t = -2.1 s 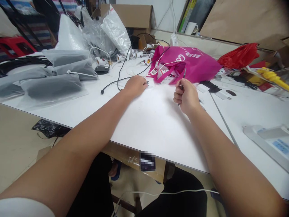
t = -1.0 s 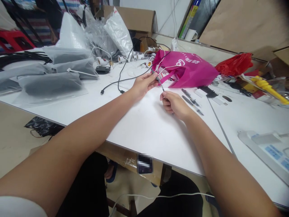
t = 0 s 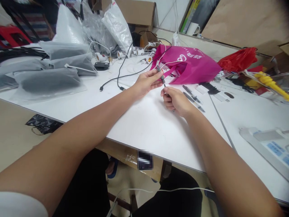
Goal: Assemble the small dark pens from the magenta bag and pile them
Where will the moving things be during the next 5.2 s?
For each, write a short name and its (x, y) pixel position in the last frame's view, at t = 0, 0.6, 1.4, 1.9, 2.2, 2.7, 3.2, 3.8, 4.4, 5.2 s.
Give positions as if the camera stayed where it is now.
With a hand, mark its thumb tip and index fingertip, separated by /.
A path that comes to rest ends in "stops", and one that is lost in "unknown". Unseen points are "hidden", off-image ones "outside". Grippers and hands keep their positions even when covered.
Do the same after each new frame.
dark pen with clear barrel: (167, 92) (168, 93) (169, 93) (169, 92) (169, 93) (170, 94) (170, 92) (171, 93) (170, 94) (171, 87)
dark gray pen cap: (159, 71) (166, 78) (167, 83) (167, 83) (167, 83) (167, 85) (167, 84) (169, 86) (168, 85) (175, 79)
left hand: (166, 70)/(162, 74) (173, 77)/(167, 82) (171, 75)/(165, 80) (173, 74)/(168, 78) (169, 76)/(165, 73) (168, 76)/(164, 73) (174, 74)/(168, 79) (174, 74)/(168, 82) (174, 73)/(170, 80) (167, 68)/(164, 82)
right hand: (163, 89)/(164, 94) (162, 86)/(165, 93) (159, 85)/(165, 94) (158, 84)/(166, 93) (160, 86)/(165, 94) (159, 85)/(166, 94) (159, 86)/(167, 94) (154, 93)/(170, 95) (153, 91)/(169, 95) (161, 82)/(164, 90)

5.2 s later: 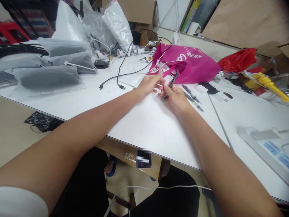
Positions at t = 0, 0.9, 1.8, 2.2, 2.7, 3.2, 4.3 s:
dark pen with clear barrel: (171, 86) (180, 91) (185, 85) (179, 94) (187, 98) stops
dark gray pen cap: (175, 78) (185, 80) (185, 76) (173, 89) (181, 93) (180, 93) hidden
left hand: (168, 67)/(164, 81) (174, 105)/(167, 98) (171, 105)/(164, 100) (167, 102)/(159, 100) (167, 101)/(158, 101) (166, 101)/(156, 101) (164, 92)/(157, 92)
right hand: (161, 81)/(164, 89) (178, 70)/(181, 87) (181, 77)/(178, 86) (177, 93)/(177, 92) (187, 98)/(189, 91) (178, 183)/(187, 166) (175, 89)/(173, 93)

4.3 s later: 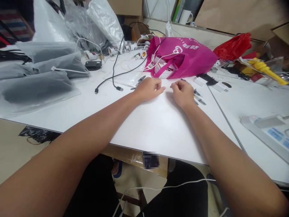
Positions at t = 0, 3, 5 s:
left hand: (163, 89)/(156, 90) (146, 82)/(150, 83) (148, 81)/(148, 82)

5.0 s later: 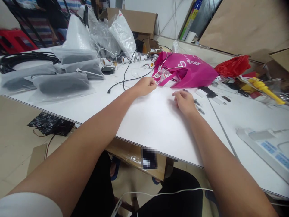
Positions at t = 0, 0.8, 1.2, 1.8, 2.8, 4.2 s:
dark pen with clear barrel: hidden (178, 95) (178, 95) (167, 94) (170, 93) (177, 92)
small black pen end piece: hidden hidden hidden (167, 90) hidden (174, 96)
left hand: (154, 88)/(154, 89) (141, 96)/(143, 94) (140, 96)/(143, 96) (169, 87)/(168, 87) (172, 86)/(170, 85) (175, 100)/(175, 99)
right hand: (174, 93)/(173, 96) (183, 88)/(180, 93) (182, 88)/(180, 94) (162, 91)/(165, 97) (163, 87)/(165, 96) (180, 82)/(181, 83)

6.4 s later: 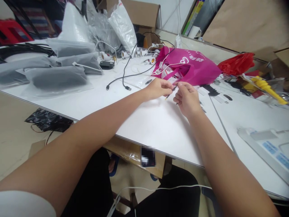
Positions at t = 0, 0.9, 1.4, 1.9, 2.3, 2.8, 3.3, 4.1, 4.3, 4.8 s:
dark pen with clear barrel: (177, 92) (177, 93) (172, 99) (171, 93) (172, 92) (173, 91) (181, 89) (180, 90) (180, 91) (178, 92)
dark gray pen cap: (149, 81) (149, 81) (149, 81) (149, 81) (149, 81) (149, 81) (149, 81) (150, 68) (154, 79) (160, 84)
thin black pen refill: (169, 93) (172, 88) (165, 82) (171, 82) hidden hidden hidden hidden hidden hidden
left hand: (170, 94)/(174, 90) (173, 90)/(177, 87) (169, 76)/(170, 73) (171, 75)/(172, 72) (177, 75)/(173, 82) (177, 78)/(176, 83) (147, 84)/(152, 83) (151, 73)/(151, 76) (158, 74)/(157, 78) (162, 75)/(162, 78)
right hand: (174, 79)/(177, 85) (172, 84)/(175, 89) (167, 91)/(166, 92) (165, 87)/(167, 94) (166, 84)/(168, 94) (167, 81)/(169, 94) (177, 76)/(178, 90) (175, 80)/(176, 91) (174, 80)/(176, 91) (172, 83)/(174, 92)

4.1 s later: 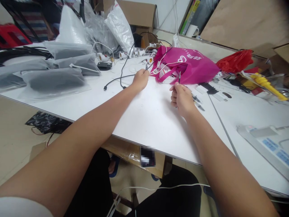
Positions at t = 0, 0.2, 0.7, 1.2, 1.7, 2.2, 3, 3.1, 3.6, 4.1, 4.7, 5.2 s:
dark pen with clear barrel: (178, 89) (178, 89) (176, 91) (170, 92) (167, 92) (167, 93) (170, 93) (170, 93) (171, 92) (170, 92) (173, 91) (170, 91)
dark gray pen cap: (147, 68) (151, 78) (157, 83) (158, 74) (157, 73) (162, 78) (169, 84) (169, 84) (170, 80) (168, 82) (172, 79) (167, 80)
left hand: (148, 73)/(148, 76) (155, 73)/(154, 77) (160, 74)/(159, 77) (159, 63)/(158, 69) (158, 62)/(157, 67) (162, 67)/(163, 71) (171, 74)/(168, 81) (172, 75)/(169, 81) (172, 77)/(169, 77) (174, 74)/(168, 79) (176, 74)/(173, 82) (173, 68)/(171, 78)
right hand: (172, 78)/(174, 90) (171, 79)/(174, 90) (169, 82)/(172, 91) (166, 88)/(165, 94) (163, 92)/(163, 96) (163, 91)/(163, 96) (163, 86)/(166, 94) (162, 85)/(166, 94) (161, 80)/(169, 92) (160, 82)/(168, 94) (163, 78)/(168, 92) (162, 77)/(169, 93)

